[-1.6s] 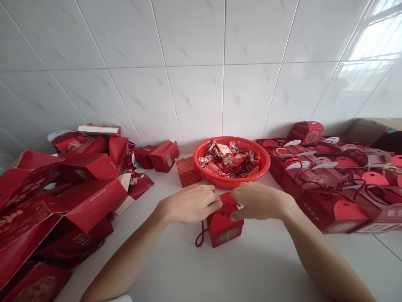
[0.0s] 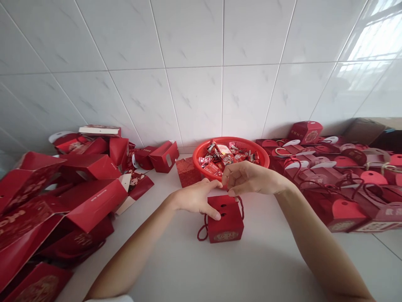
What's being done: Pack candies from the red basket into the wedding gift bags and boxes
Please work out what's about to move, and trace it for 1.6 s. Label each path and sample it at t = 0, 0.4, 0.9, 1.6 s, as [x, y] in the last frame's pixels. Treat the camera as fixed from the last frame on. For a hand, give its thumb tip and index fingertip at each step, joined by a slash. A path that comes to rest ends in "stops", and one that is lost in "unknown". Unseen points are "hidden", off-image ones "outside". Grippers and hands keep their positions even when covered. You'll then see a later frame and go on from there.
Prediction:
small red gift box with cord handles: [225, 220] [227, 215] [226, 206] [211, 209]
left hand: [221, 218]/[223, 189] [219, 198]/[225, 176] [222, 183]/[228, 159] [231, 196]/[230, 180]
right hand: [230, 196]/[227, 189] [230, 192]/[221, 181] [227, 179]/[223, 164] [240, 207]/[239, 213]

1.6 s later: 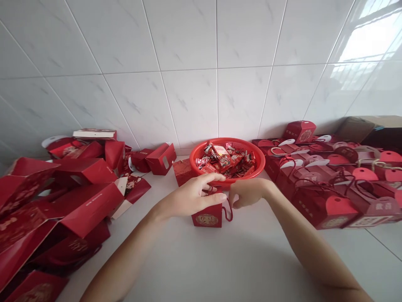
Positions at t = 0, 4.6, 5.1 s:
left hand: [227, 196]/[226, 181] [130, 159]/[131, 174] [143, 171]/[139, 168]

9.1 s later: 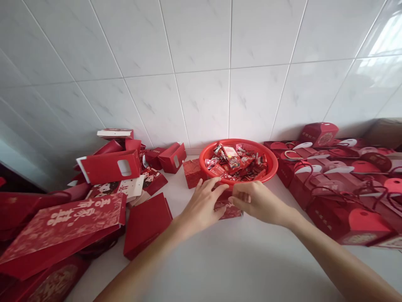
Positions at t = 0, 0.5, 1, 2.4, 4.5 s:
red floral gift bag with gold characters: [226, 204] [216, 204] [227, 206] [222, 213] [222, 213]
handful of red wrapped candies: hidden hidden hidden [241, 162] [233, 151]
left hand: [224, 204]/[230, 189] [216, 201]/[222, 188] [230, 188]/[228, 183] unknown
right hand: [233, 201]/[238, 209] [238, 200]/[245, 207] [237, 184]/[250, 197] [245, 154]/[244, 153] [238, 150]/[238, 145]

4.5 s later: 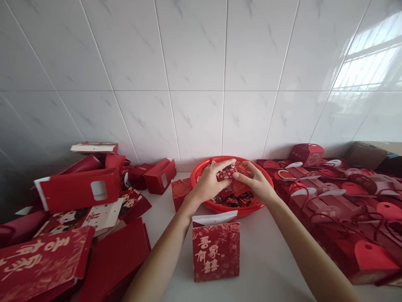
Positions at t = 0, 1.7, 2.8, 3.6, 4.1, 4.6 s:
red floral gift bag with gold characters: [216, 248] [218, 243] [220, 240] [219, 244] [220, 240] [214, 211]
handful of red wrapped candies: [229, 173] [240, 194] [236, 201] [225, 221] hidden hidden
left hand: [230, 180]/[238, 162] [217, 233]/[214, 217] [211, 236]/[218, 212] [203, 232]/[217, 215] [207, 229]/[219, 214] [206, 189]/[217, 182]
right hand: [234, 173]/[234, 165] [235, 199]/[228, 191] [230, 205]/[219, 191] [224, 227]/[212, 222] [230, 214]/[222, 205] [231, 204]/[225, 186]

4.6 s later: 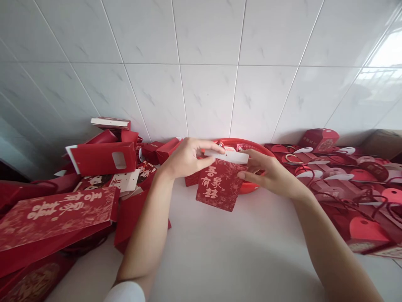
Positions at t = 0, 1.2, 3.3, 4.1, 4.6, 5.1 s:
red floral gift bag with gold characters: [221, 181] [243, 170] hidden hidden hidden hidden
plain red gift bag with window: [133, 220] [133, 220] [145, 225] [196, 235] [203, 233] [203, 244]
left hand: [216, 159]/[226, 153] [232, 154]/[232, 154] [165, 191]/[159, 187] [229, 196]/[222, 203] [234, 211]/[213, 208] [231, 235]/[196, 211]
right hand: [238, 173]/[233, 159] [259, 148]/[258, 154] [334, 189]/[324, 186] [188, 300]/[180, 285] [205, 287]/[201, 278] [223, 230]/[229, 221]

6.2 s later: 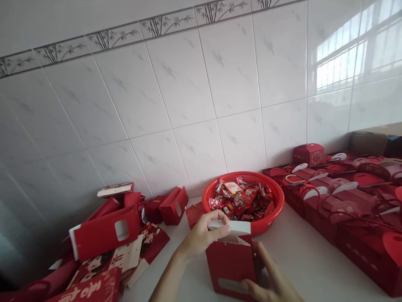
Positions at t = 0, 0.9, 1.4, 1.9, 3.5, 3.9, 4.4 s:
plain red gift bag with window: [232, 262] [231, 240] stops
handful of red wrapped candies: hidden hidden [242, 217] [243, 217] [240, 201] [238, 200] [237, 199]
left hand: [234, 228]/[227, 229] [231, 212]/[234, 215] [238, 230]/[242, 216] unknown
right hand: [244, 281]/[241, 255] [245, 219]/[241, 215] [249, 228]/[241, 219] [247, 225]/[242, 219] [236, 201]/[236, 202] [234, 200]/[236, 202] [234, 196]/[239, 199]

